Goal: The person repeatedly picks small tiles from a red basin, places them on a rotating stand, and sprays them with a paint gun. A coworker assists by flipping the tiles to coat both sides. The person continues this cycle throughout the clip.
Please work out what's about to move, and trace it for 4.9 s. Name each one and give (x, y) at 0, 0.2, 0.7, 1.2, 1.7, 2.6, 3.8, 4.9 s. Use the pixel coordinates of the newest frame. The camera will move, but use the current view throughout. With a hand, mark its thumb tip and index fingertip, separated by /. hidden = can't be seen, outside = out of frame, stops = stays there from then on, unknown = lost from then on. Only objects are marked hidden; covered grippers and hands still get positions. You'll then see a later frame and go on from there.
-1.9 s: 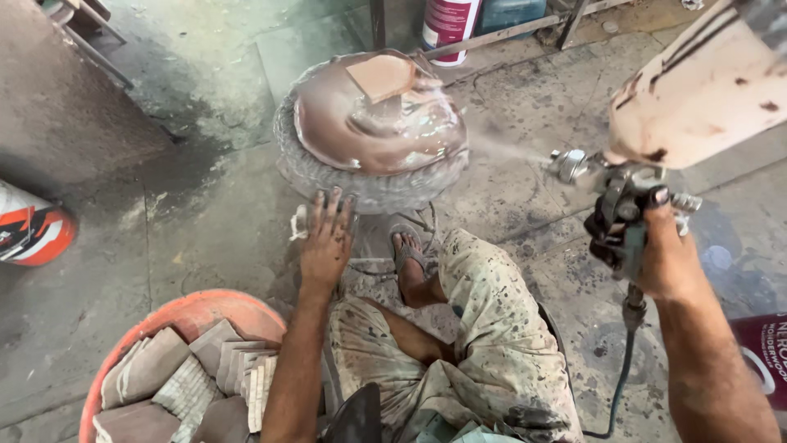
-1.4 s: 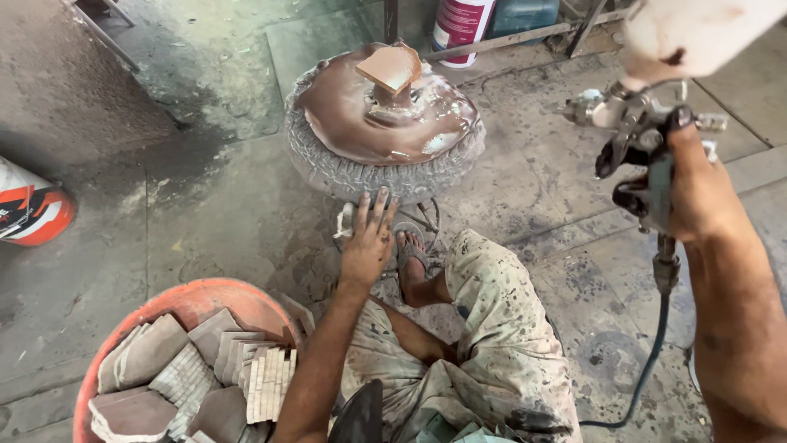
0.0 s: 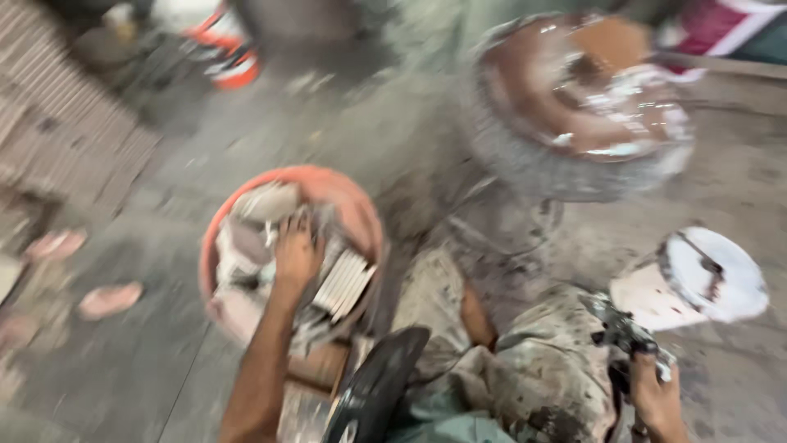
paint spray gun with white cup: (652, 314) (624, 312) (613, 320) (607, 310) (594, 314) (593, 317) (593, 319) outside
round paint-covered rotating stand: (580, 108) (580, 108) (580, 108) (580, 108) (580, 108) (580, 108) (580, 108) (557, 115)
small arch-shaped tile: hidden hidden hidden (317, 269) (396, 136) (492, 25) (626, 54) (613, 87)
left hand: (323, 234)/(311, 214) (303, 250)/(297, 236) (341, 238)/(333, 228) (316, 251)/(308, 248) (364, 130)/(362, 126) (481, 63)/(457, 39) (600, 74)/(587, 50) (528, 188)/(513, 156)
right hand: (644, 347)/(636, 367) (621, 353)/(614, 361) (606, 357)/(597, 382) (602, 349)/(591, 368) (592, 352)/(581, 375) (590, 355)/(578, 372) (589, 357)/(576, 367) outside

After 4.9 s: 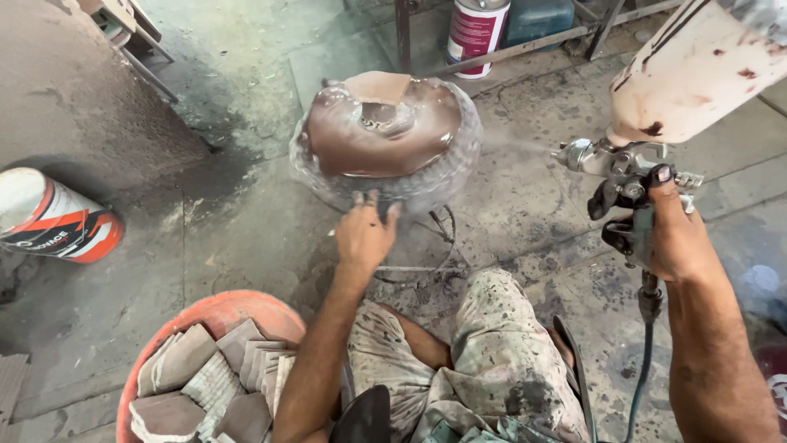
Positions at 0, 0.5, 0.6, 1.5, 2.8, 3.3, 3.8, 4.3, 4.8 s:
paint spray gun with white cup: (652, 141) (640, 155) (640, 165) (675, 217) (653, 104) (538, 230) (521, 271) (529, 270) (528, 273)
left hand: (395, 208)/(371, 189) (413, 246)/(384, 237) (436, 260)/(411, 251) (340, 221)/(334, 186) (404, 249)/(417, 217) (386, 258)/(401, 226) (228, 314)/(228, 302) (270, 338)/(266, 337) (281, 358)/(278, 350)
right hand: (665, 175)/(620, 194) (647, 198)/(608, 208) (649, 206)/(609, 213) (682, 258)/(641, 255) (670, 145)/(629, 161) (566, 267)/(562, 276) (539, 299)/(546, 313) (545, 298)/(547, 315) (547, 304)/(550, 322)

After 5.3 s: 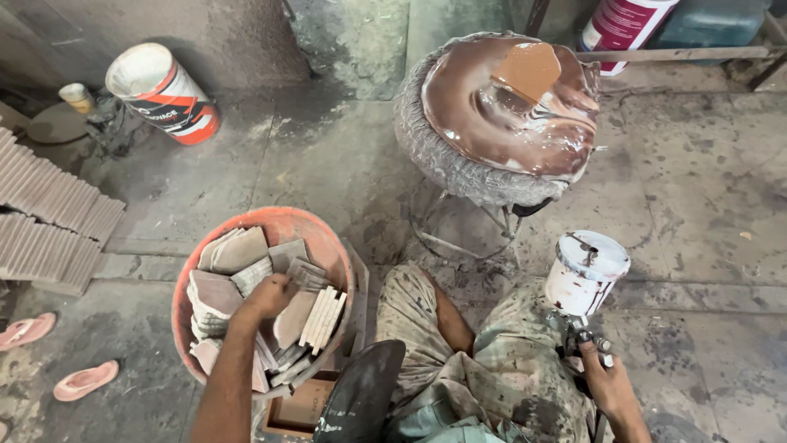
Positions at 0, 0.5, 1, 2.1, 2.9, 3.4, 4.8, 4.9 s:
paint spray gun with white cup: (580, 302) (571, 300) (569, 302) (573, 302) (568, 304) (590, 307) outside outside
round paint-covered rotating stand: (498, 119) (498, 119) (498, 119) (498, 119) (498, 119) (498, 119) (483, 112) (479, 115)
small arch-shaped tile: (293, 315) (281, 236) (406, 48) (422, 47) (556, 49) (607, 44) (439, 53) (439, 53)
left hand: (303, 293)/(299, 287) (279, 228)/(271, 221) (368, 58)/(362, 57) (408, 91)/(367, 58) (476, 108)/(468, 84) (515, 96)/(495, 78) (470, 183)/(460, 165) (453, 174)/(436, 161)
right hand: (585, 341)/(577, 359) (581, 339)/(583, 370) (580, 340)/(579, 353) (579, 344)/(576, 354) (578, 344)/(573, 357) (597, 349)/(579, 363) outside/(759, 287) outside/(764, 281)

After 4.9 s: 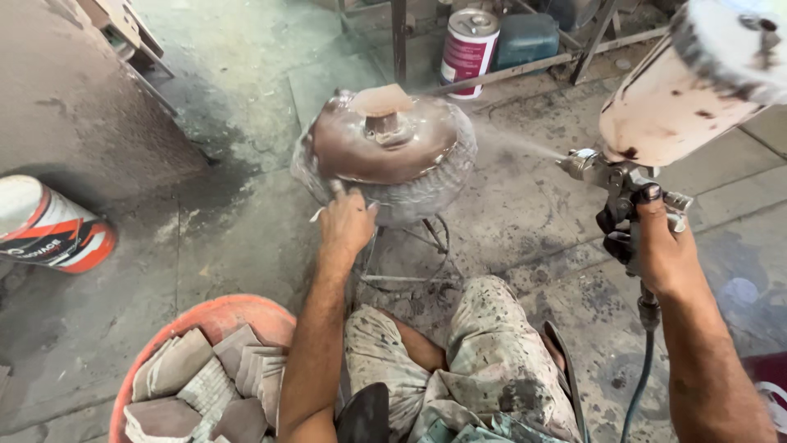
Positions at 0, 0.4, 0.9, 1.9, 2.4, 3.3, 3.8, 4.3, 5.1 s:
paint spray gun with white cup: (642, 154) (631, 164) (633, 191) (664, 185) (629, 141) (569, 220) (538, 278) (536, 282) (534, 288)
round paint-covered rotating stand: (385, 154) (384, 156) (384, 160) (391, 164) (391, 163) (400, 161) stops
small arch-shaped tile: hidden hidden hidden hidden hidden hidden hidden (258, 393) (275, 285)
left hand: (381, 208)/(362, 202) (439, 247)/(424, 238) (389, 220)/(384, 217) (347, 239)/(342, 216) (349, 240)/(348, 230) (267, 290)/(262, 278) (289, 351)/(280, 351) (261, 371)/(250, 372) unknown
right hand: (654, 192)/(621, 210) (639, 199)/(607, 211) (643, 230)/(615, 240) (681, 221)/(648, 218) (643, 173)/(611, 191) (601, 232)/(593, 243) (550, 308)/(557, 330) (552, 316)/(553, 336) (549, 324)/(551, 346)

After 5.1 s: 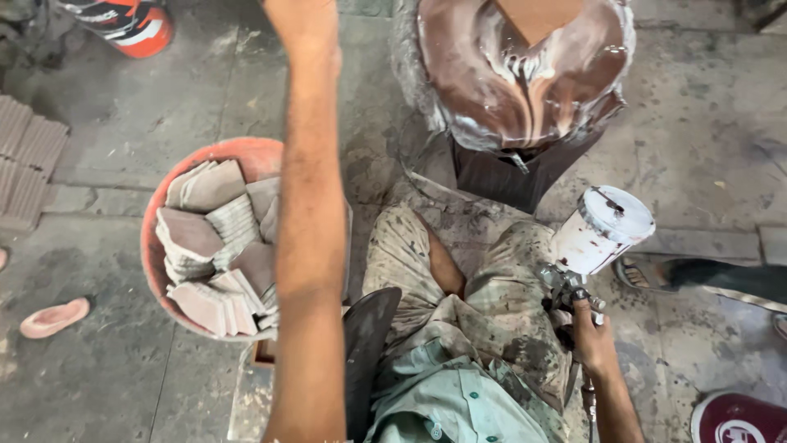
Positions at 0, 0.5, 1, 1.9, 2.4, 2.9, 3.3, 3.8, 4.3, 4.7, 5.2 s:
paint spray gun with white cup: (583, 258) (583, 261) (580, 263) (623, 273) outside outside outside outside outside outside outside
round paint-covered rotating stand: (516, 68) (516, 68) (516, 68) (516, 68) (513, 48) (522, 47) (516, 44) (502, 46) (501, 45) (497, 48) (495, 51)
small arch-shaped tile: (341, 130) outside outside outside stops
right hand: (580, 298)/(569, 317) (576, 299)/(562, 311) (575, 303)/(568, 308) (620, 315)/(602, 315) outside/(742, 300) outside/(751, 303) outside/(786, 269) outside/(768, 260) outside/(741, 246) outside/(785, 231) outside/(780, 236)

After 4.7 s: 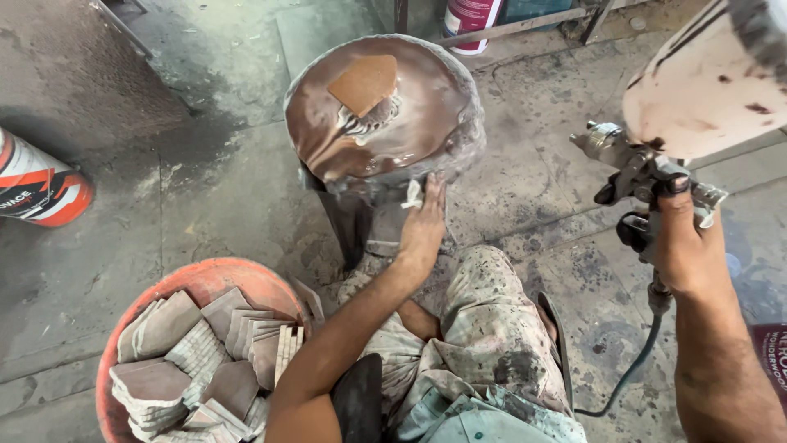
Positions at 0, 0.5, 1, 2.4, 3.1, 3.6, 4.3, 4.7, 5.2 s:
paint spray gun with white cup: (664, 150) (671, 139) (626, 93) (517, 252) (522, 252) (517, 258) stops
small arch-shaped tile: hidden hidden hidden hidden hidden (276, 367) (265, 359) (228, 195) (255, 15)
left hand: (420, 221)/(440, 184) (455, 205)/(465, 173) (453, 203)/(458, 178) (242, 313)/(235, 305) (287, 321)/(280, 317) (277, 337)/(269, 336) (255, 344)/(256, 348) (206, 215)/(189, 202) (248, 53)/(230, 64)
right hand: (679, 187)/(639, 181) (684, 176)/(641, 185) (651, 126)/(611, 143) (535, 274)/(540, 280) (534, 283)/(542, 306) (532, 288)/(534, 309) stops

